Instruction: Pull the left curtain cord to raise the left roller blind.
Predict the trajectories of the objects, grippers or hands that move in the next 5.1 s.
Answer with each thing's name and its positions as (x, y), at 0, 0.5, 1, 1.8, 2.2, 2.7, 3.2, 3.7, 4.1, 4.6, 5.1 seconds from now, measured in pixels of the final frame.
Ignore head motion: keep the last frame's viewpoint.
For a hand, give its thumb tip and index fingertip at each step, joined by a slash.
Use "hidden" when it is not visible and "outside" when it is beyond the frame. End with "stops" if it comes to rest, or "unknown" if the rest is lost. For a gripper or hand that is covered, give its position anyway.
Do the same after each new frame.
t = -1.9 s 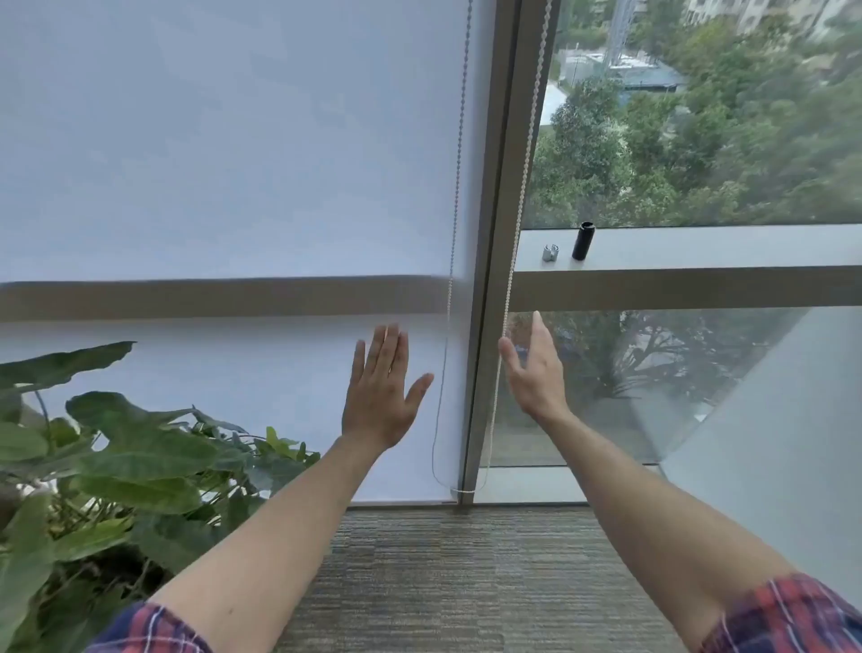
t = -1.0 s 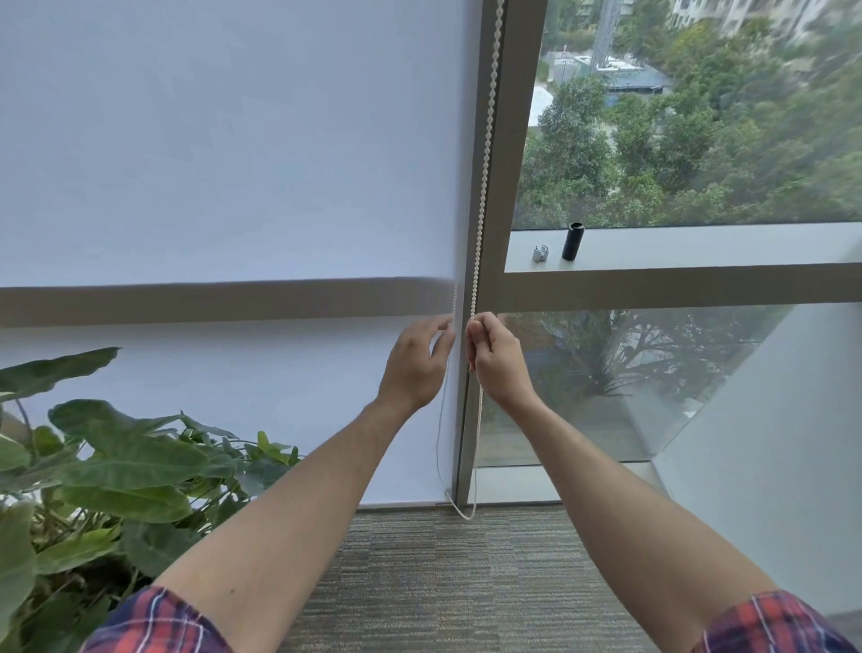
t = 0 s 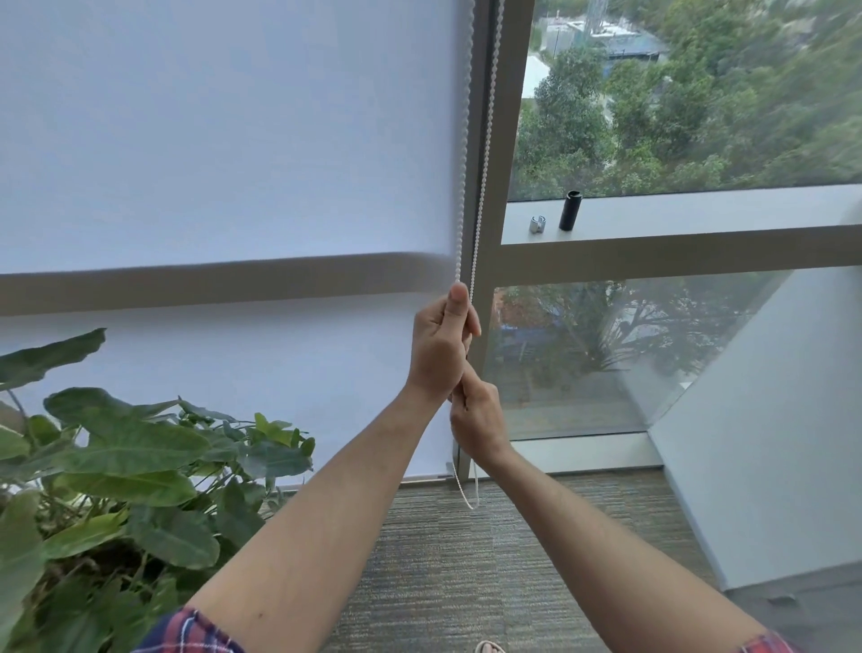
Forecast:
white beaded cord loop: (459, 269) (452, 260) (476, 203) (481, 264) (495, 197) (468, 237) (473, 237) (483, 231) (482, 256) (483, 182) (478, 238)
wide white roller blind: (229, 236) (219, 208) (220, 220) (243, 218) (244, 221) (234, 217) (230, 211) (240, 213) (246, 212) (235, 210) (219, 196)
left hand: (456, 283)/(474, 334) (447, 328)/(464, 376) (467, 352)/(483, 384) (448, 284)/(467, 251) (492, 209)/(530, 226) (469, 250)/(494, 284) (475, 260)/(492, 294) (473, 353)/(484, 376) (437, 291)/(464, 296) (474, 194)/(494, 245) (474, 260)/(499, 294)
right hand: (460, 385)/(448, 388) (455, 380)/(444, 360) (478, 211)/(458, 289) (475, 318)/(459, 372) (479, 320)/(467, 376) (497, 319)/(452, 351) (513, 182)/(458, 204) (482, 237)/(470, 282) (475, 282)/(468, 324) (469, 325)/(471, 361) (506, 220)/(458, 240)

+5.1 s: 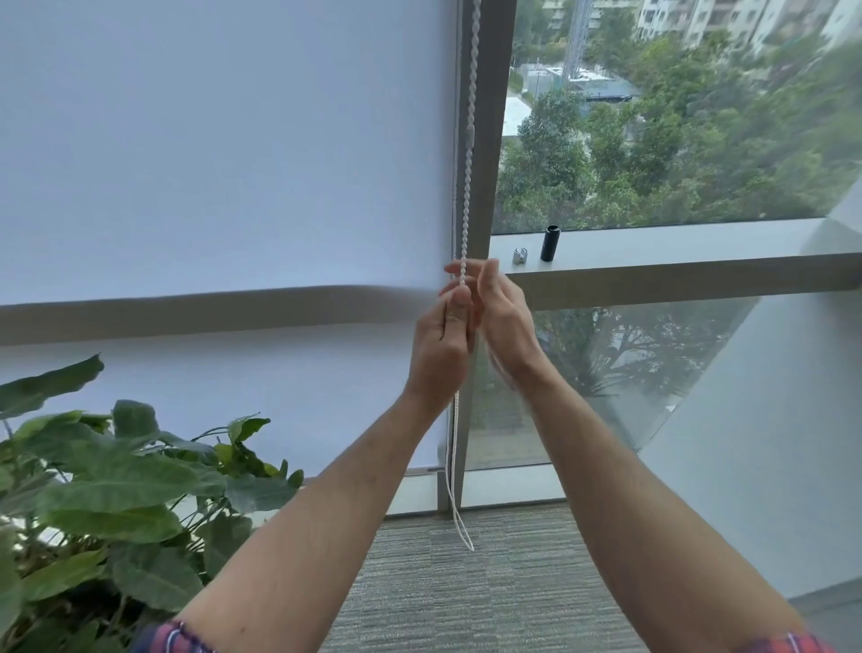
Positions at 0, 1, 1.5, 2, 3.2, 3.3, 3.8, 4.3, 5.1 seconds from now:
wide white roller blind: (226, 233) (233, 228) (233, 214) (230, 213) (236, 207) (234, 204) (243, 202) (238, 199) (237, 178)
left hand: (460, 289)/(484, 321) (427, 298)/(465, 313) (461, 273)/(483, 308) (457, 345)/(470, 375) (452, 308)/(484, 320) (466, 290)/(498, 297) (464, 327)/(476, 361) (457, 389)/(468, 418) (435, 342)/(462, 344)
right hand: (489, 254)/(445, 271) (466, 317)/(442, 331) (459, 386)/(456, 417) (478, 349)/(449, 357) (459, 370)/(449, 400) (458, 378)/(451, 407) (461, 392)/(450, 421) (472, 275)/(433, 300) (458, 373)/(452, 411)

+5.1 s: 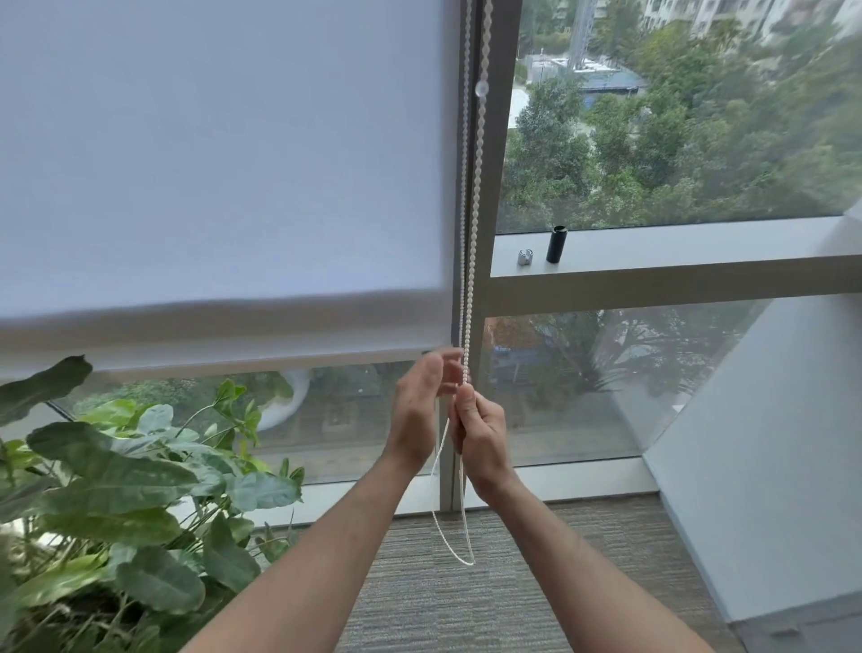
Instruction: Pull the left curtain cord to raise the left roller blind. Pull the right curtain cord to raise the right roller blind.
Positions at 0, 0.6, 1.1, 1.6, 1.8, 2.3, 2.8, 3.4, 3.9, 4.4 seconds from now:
white beaded cord loop: (469, 289) (483, 287) (466, 293) (471, 282) (477, 279) (468, 277) (477, 277) (481, 274) (476, 255) (464, 127)
wide white roller blind: (226, 182) (241, 171) (245, 173) (235, 163) (232, 156) (218, 141) (233, 119) (239, 98) (222, 42) outside
left hand: (437, 353)/(465, 354) (478, 352)/(488, 388) (462, 391)/(479, 416) (463, 412)/(468, 437) (469, 423)/(472, 450) (423, 392)/(455, 398) (471, 324)/(489, 361) (469, 394)/(477, 427) (450, 420)/(471, 428) (459, 140)/(506, 170)
right hand: (461, 385)/(455, 426) (463, 441)/(460, 481) (483, 369)/(447, 380) (468, 316)/(445, 353) (469, 331)/(459, 379) (458, 371)/(450, 417) (462, 439)/(464, 479) (487, 295)/(442, 308) (466, 333)/(451, 378) (448, 381)/(442, 424)

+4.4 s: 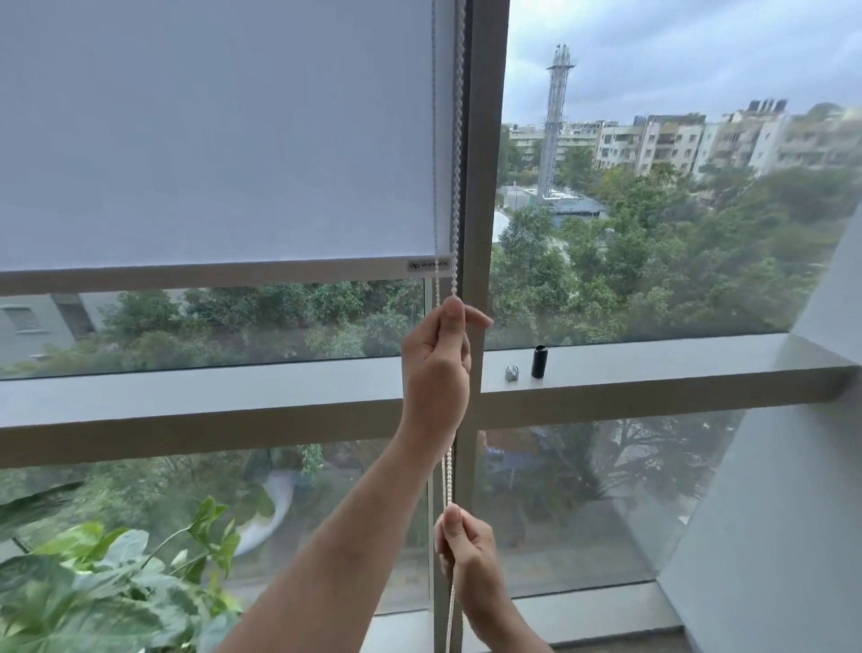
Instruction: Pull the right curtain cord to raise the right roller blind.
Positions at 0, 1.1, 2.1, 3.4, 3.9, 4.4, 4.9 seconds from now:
white beaded cord loop: (454, 285) (456, 263) (466, 139) outside (471, 23) outside outside
wide white roller blind: (226, 141) outside outside outside hidden hidden hidden
left hand: (451, 302)/(490, 324) (389, 289)/(434, 294) (464, 196)/(490, 243) (477, 19)/(518, 53) (473, 146)/(496, 188) outside outside
right hand: (445, 505)/(440, 553) (452, 322)/(437, 371) outside (543, 41)/(467, 72) outside (451, 27)/(432, 93) outside

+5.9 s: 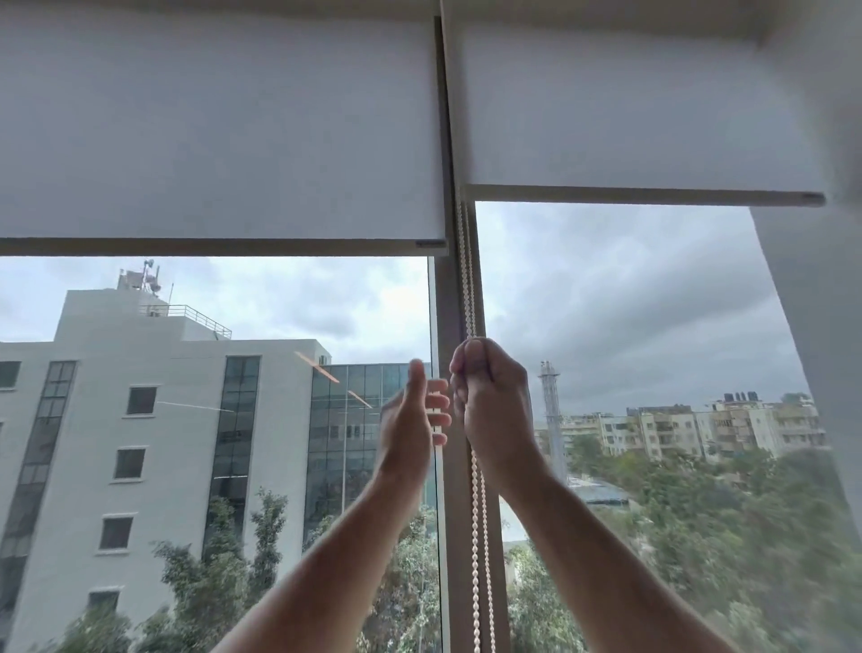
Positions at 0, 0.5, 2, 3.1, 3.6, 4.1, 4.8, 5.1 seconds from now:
white beaded cord loop: (470, 323) (454, 353) (470, 293) (467, 309) (457, 208) (448, 200) (462, 322) (449, 223)
wide white roller blind: (221, 128) (228, 115) (212, 55) outside outside outside outside outside
left hand: (417, 366)/(456, 393) (460, 256)/(486, 263) (458, 203)/(475, 230) (471, 341)/(479, 386) (438, 172)/(459, 219) (444, 215)/(467, 247) (461, 342)/(479, 382) (445, 361)/(478, 388)
right hand: (465, 354)/(450, 379) (457, 382)/(442, 416) (469, 323)/(456, 353) (469, 227)/(440, 209) (465, 229)/(437, 252) (445, 330)/(422, 384) (463, 257)/(435, 233) (449, 268)/(427, 267)

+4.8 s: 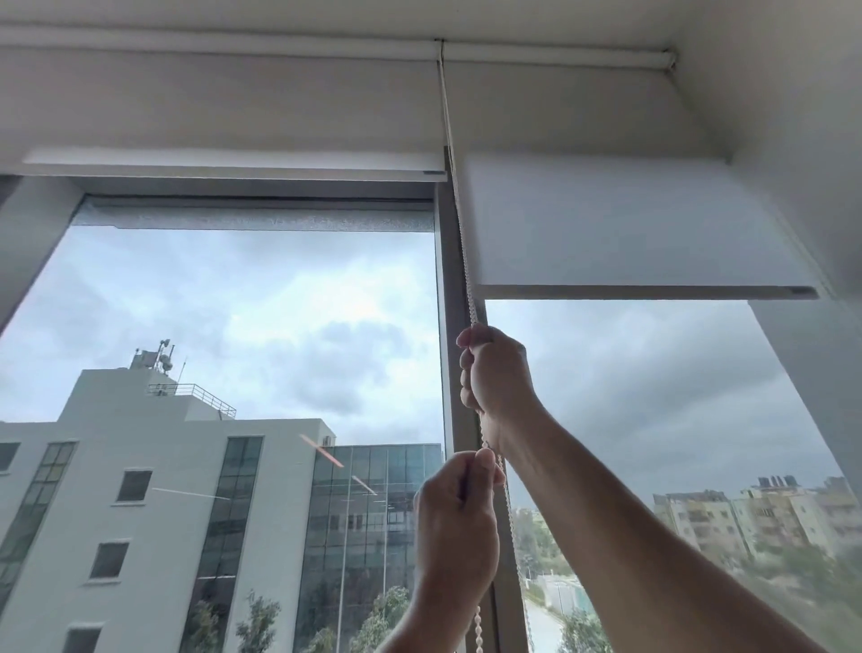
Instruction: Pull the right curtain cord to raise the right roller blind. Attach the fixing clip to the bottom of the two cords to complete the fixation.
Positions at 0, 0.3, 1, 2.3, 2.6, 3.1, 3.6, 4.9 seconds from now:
white beaded cord loop: (482, 431) (468, 337) (481, 372) outside outside outside outside outside
wide white roller blind: (222, 114) (229, 115) (272, 137) hidden hidden hidden hidden hidden
left hand: (483, 452)/(503, 495) (468, 473)/(502, 502) (489, 389)/(503, 406) outside outside outside outside outside
right hand: (481, 365)/(454, 345) (468, 376)/(448, 379) (490, 426)/(467, 454) outside outside outside outside outside

